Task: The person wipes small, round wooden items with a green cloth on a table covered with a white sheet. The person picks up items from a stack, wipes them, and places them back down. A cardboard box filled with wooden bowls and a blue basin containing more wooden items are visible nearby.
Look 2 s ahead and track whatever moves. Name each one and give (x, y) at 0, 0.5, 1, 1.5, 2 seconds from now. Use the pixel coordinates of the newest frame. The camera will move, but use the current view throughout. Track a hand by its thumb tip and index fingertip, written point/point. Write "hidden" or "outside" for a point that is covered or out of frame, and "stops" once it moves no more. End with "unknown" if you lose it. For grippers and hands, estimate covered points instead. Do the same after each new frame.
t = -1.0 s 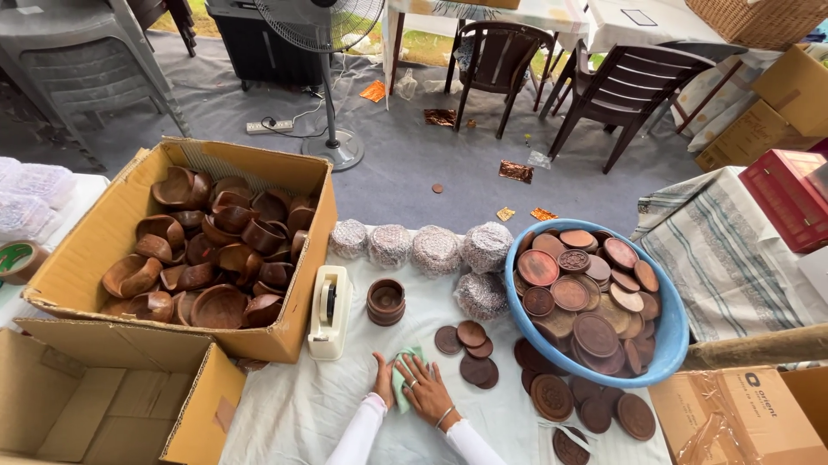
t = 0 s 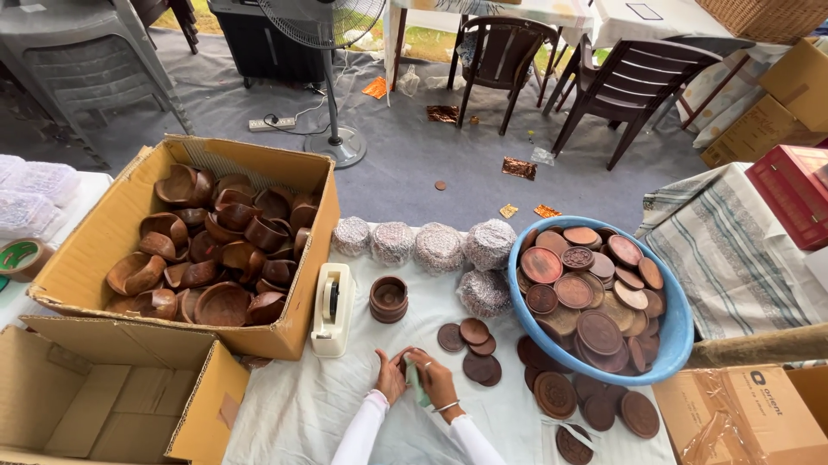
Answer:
green cloth: (414, 381) (404, 371) (398, 360) (400, 368) (420, 350)
right hand: (418, 367)/(409, 352) (412, 370)/(401, 344) (402, 364)/(397, 345) (409, 375)/(398, 358) (425, 357)/(420, 336)

